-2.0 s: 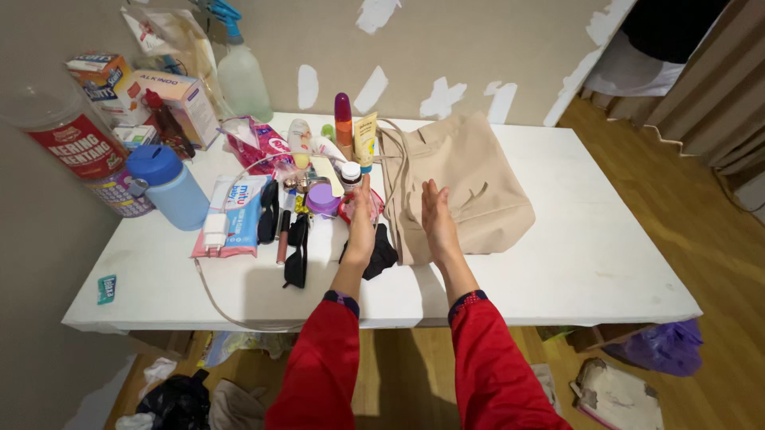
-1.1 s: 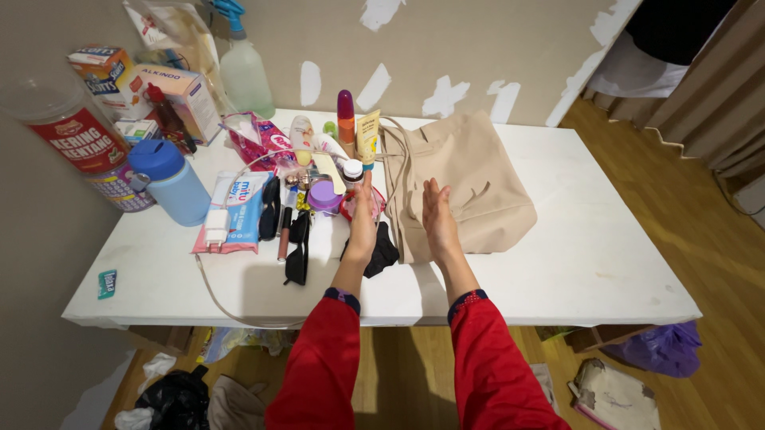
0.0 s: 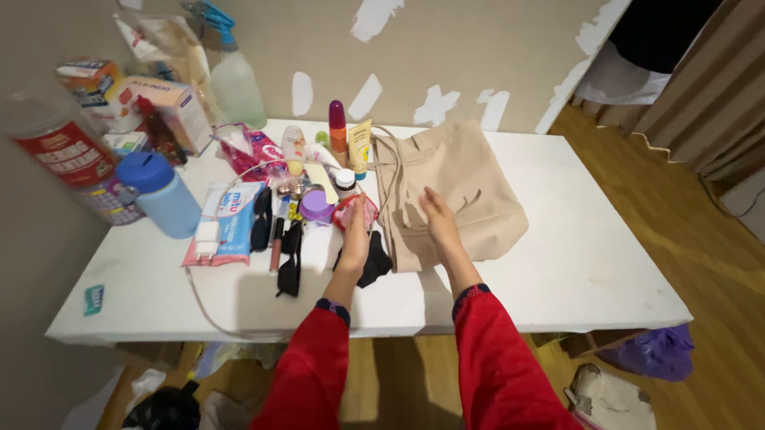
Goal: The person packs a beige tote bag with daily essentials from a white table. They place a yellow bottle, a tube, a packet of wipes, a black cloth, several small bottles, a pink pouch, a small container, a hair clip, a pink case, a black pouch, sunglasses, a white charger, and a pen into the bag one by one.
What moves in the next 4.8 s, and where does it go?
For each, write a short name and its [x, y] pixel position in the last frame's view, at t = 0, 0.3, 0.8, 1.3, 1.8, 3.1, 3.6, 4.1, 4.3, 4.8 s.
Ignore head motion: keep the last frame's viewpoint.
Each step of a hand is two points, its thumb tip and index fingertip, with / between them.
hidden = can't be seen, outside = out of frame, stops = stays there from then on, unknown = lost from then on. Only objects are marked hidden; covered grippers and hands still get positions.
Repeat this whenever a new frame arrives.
beige tote bag: [454, 195] [454, 195] [456, 191] [467, 182] [475, 173] [475, 180] [456, 189] [483, 182] [493, 159] [487, 157]
left hand: [354, 206]/[364, 196] [385, 211]/[366, 197] [380, 206]/[367, 204] [406, 185]/[389, 182] [462, 123]/[464, 102] [414, 103]/[418, 112] [372, 130]/[365, 142] [449, 181]/[441, 190] [451, 165]/[442, 179] [461, 146]/[451, 158]
right hand: [423, 198]/[426, 190] [400, 206]/[408, 188] [387, 209]/[399, 208] [416, 179]/[424, 186] [501, 124]/[490, 138] [658, 127]/[651, 140] [612, 206]/[608, 207] [549, 172]/[561, 164] [454, 215]/[468, 199] [469, 168]/[476, 168]

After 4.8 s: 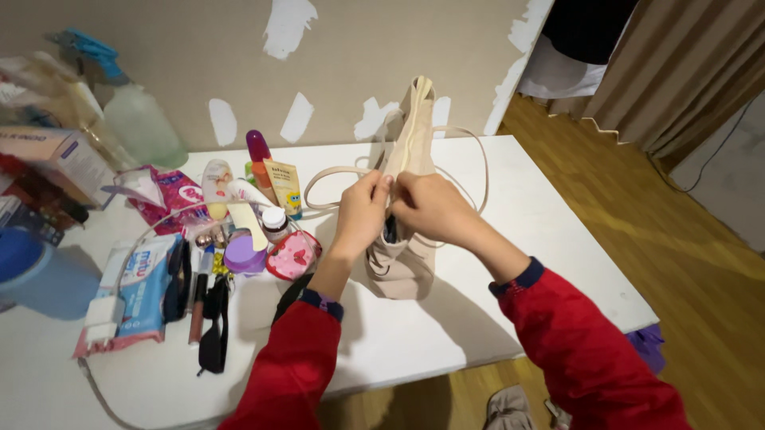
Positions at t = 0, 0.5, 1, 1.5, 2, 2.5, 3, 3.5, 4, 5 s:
beige tote bag: [404, 197] [410, 213] [407, 222] [417, 233] [401, 198] [405, 204] [405, 195] [423, 201] [431, 197] [425, 207]
white bottle with yellow cap: [218, 184] [218, 184] [218, 184] [218, 184] [218, 184] [218, 184] [218, 184] [218, 184] [218, 184] [193, 167]
white charging cable: [192, 205] [192, 205] [192, 205] [192, 205] [192, 205] [192, 205] [192, 205] [192, 205] [192, 205] [181, 179]
left hand: [387, 176]/[380, 190] [395, 191]/[381, 206] [357, 191]/[364, 207] [393, 184]/[379, 158] [318, 138]/[319, 132] [412, 234]/[408, 188] [433, 277]/[440, 277] [438, 268]/[441, 268] [455, 275]/[457, 258] [171, 184]/[176, 178]
right hand: [398, 202]/[406, 200] [468, 102]/[467, 96] [478, 113]/[480, 99] [446, 241]/[426, 229] [493, 190]/[477, 186] [499, 201]/[479, 196] [452, 131]/[431, 115] [466, 143]/[447, 130] [477, 162]/[471, 135] [212, 181]/[191, 170]

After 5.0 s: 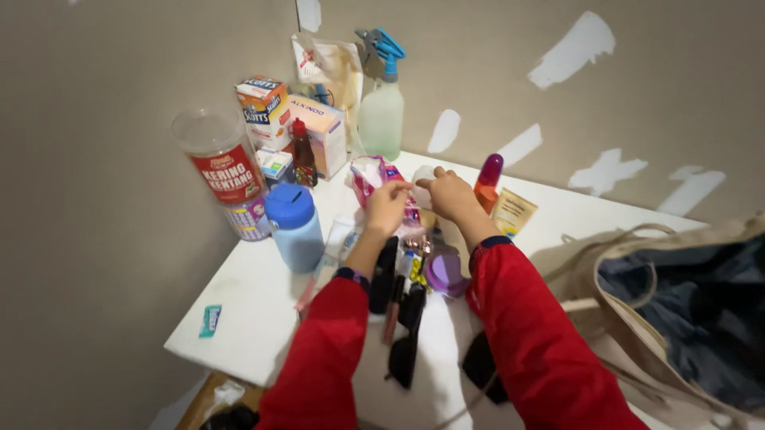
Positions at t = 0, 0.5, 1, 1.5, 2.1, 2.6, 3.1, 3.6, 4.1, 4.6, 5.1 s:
beige tote bag: [681, 317] [681, 317] [681, 317] [681, 317] [656, 326] [651, 313] [657, 321] [702, 333] stops
white bottle with yellow cap: [422, 183] [433, 206] [454, 164] outside [710, 275] [685, 252] [708, 267] [741, 278] [699, 315] stops
yellow tube with blue cap: [513, 214] [513, 214] [513, 214] [513, 214] [513, 214] [513, 214] [513, 214] [513, 214] [513, 214] [511, 230] [663, 258]
white charging cable: [406, 189] [416, 221] [427, 219] [400, 220] stops
left hand: [403, 193]/[407, 188] [410, 215]/[409, 207] [419, 207]/[411, 193] [626, 263]/[625, 261] [664, 398]/[650, 354] [660, 401]/[633, 369] [682, 399]/[654, 368] [649, 299]/[644, 291] [473, 226]/[471, 212] [504, 230]/[494, 207] [647, 247]/[630, 240]
right hand: [433, 200]/[419, 184] [437, 207]/[421, 199] [437, 176]/[445, 151] [737, 219]/[746, 199] [688, 290]/[702, 272] [664, 264]/[668, 247] [688, 282]/[727, 250] [703, 263]/[725, 280] [514, 232]/[524, 211] [512, 230]/[520, 233] [708, 329]/[682, 304]

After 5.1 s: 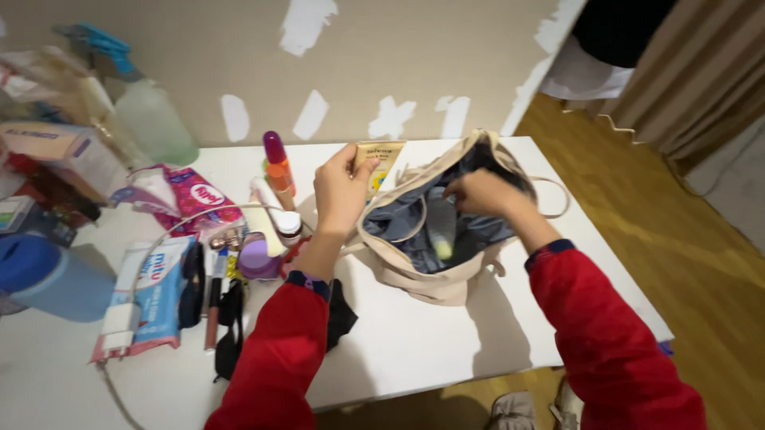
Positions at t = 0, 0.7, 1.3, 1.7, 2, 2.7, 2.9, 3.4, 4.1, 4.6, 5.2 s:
beige tote bag: [442, 221] [442, 221] [442, 221] [442, 221] [454, 209] [460, 206] [458, 207] [463, 215] [417, 226] stops
white bottle with yellow cap: [441, 223] [454, 209] [459, 148] [469, 148] stops
yellow tube with blue cap: [378, 166] [420, 174] [455, 185] [451, 180] [470, 170] [466, 172] [456, 177] [458, 177] [450, 177] stops
blue and pink wipes packet: [143, 295] [143, 295] [143, 295] [143, 295] [143, 295] [143, 295] [143, 295] [143, 295] [143, 295] [147, 278] [70, 226]
left hand: [376, 160]/[366, 159] [416, 167]/[409, 167] [447, 175]/[445, 169] [446, 174]/[435, 158] [466, 191]/[471, 141] [455, 181]/[445, 157] [447, 183]/[439, 168] [453, 197]/[437, 181] [117, 250]/[123, 252] [132, 297]/[125, 305] [97, 252]/[86, 251]
right hand: [458, 207]/[441, 195] [449, 222]/[438, 198] [452, 161]/[455, 140] [468, 215]/[472, 209] [484, 265]/[459, 253] [507, 253]/[493, 256] [507, 255]/[495, 257] [511, 267]/[481, 240] [209, 270]/[204, 262] [175, 278]/[169, 252] [181, 225]/[188, 222]

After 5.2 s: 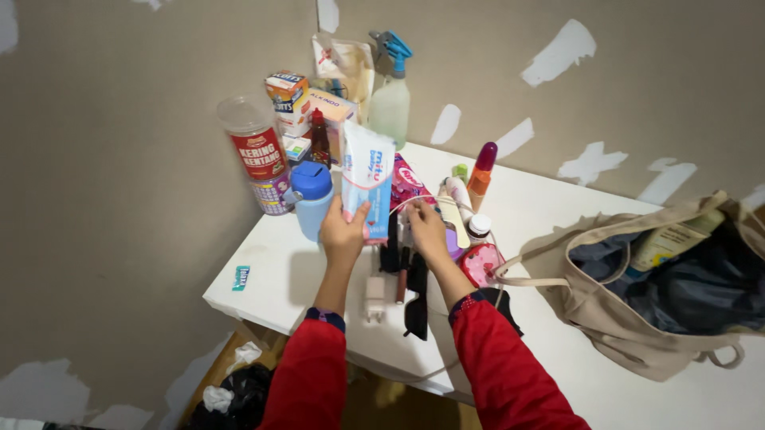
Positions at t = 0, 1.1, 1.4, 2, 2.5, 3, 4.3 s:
beige tote bag: [657, 281] [657, 281] [668, 285] [685, 296] [680, 296] [671, 296] [666, 302]
yellow tube with blue cap: [663, 245] [663, 245] [663, 245] [663, 245] [663, 245] [663, 245] [657, 274]
blue and pink wipes packet: [367, 182] [752, 288] [756, 315] [675, 305] [687, 309] stops
left hand: [367, 205]/[355, 201] [647, 317]/[638, 313] [688, 388]/[700, 360] [695, 391]/[710, 388] [697, 392]/[715, 391] [699, 390]/[721, 393] [694, 397]/[721, 402]
right hand: [408, 206]/[408, 205] [760, 268]/[738, 273] [758, 293]/[755, 298] [676, 285]/[693, 292] [696, 292]/[708, 291] outside [673, 272]/[711, 244]

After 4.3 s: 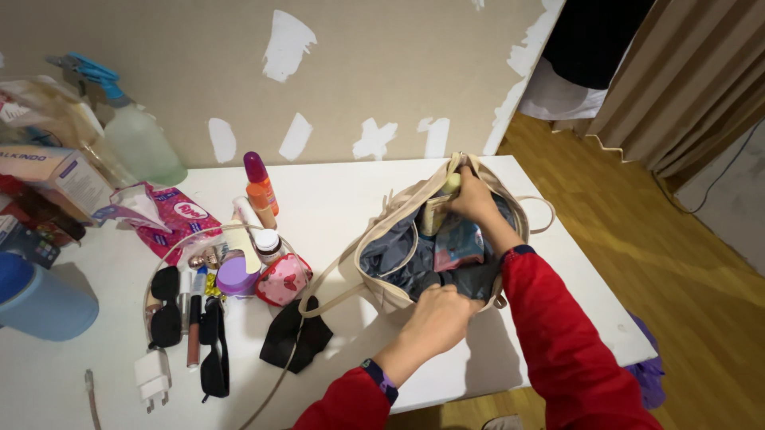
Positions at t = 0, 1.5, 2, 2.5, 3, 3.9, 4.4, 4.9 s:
small white bottle with pink label: [247, 216] [247, 216] [247, 216] [247, 216] [247, 216] [236, 201] [251, 170] [419, 206]
orange bottle with purple cap: [259, 183] [259, 183] [259, 183] [259, 183] [259, 183] [262, 162] [266, 172] [273, 187]
left hand: [462, 316]/[481, 310] [458, 307]/[453, 286] [192, 275]/[180, 267] [173, 318]/[151, 296] [178, 278]/[168, 265] [234, 227]/[233, 214] [270, 208]/[229, 170] [418, 218]/[411, 198]
right hand: [443, 208]/[459, 174] [448, 199]/[456, 200] [257, 257]/[260, 250] [212, 315]/[208, 290] [242, 206]/[245, 200] [239, 209]/[248, 196] [239, 169]/[258, 174] [421, 206]/[420, 179]

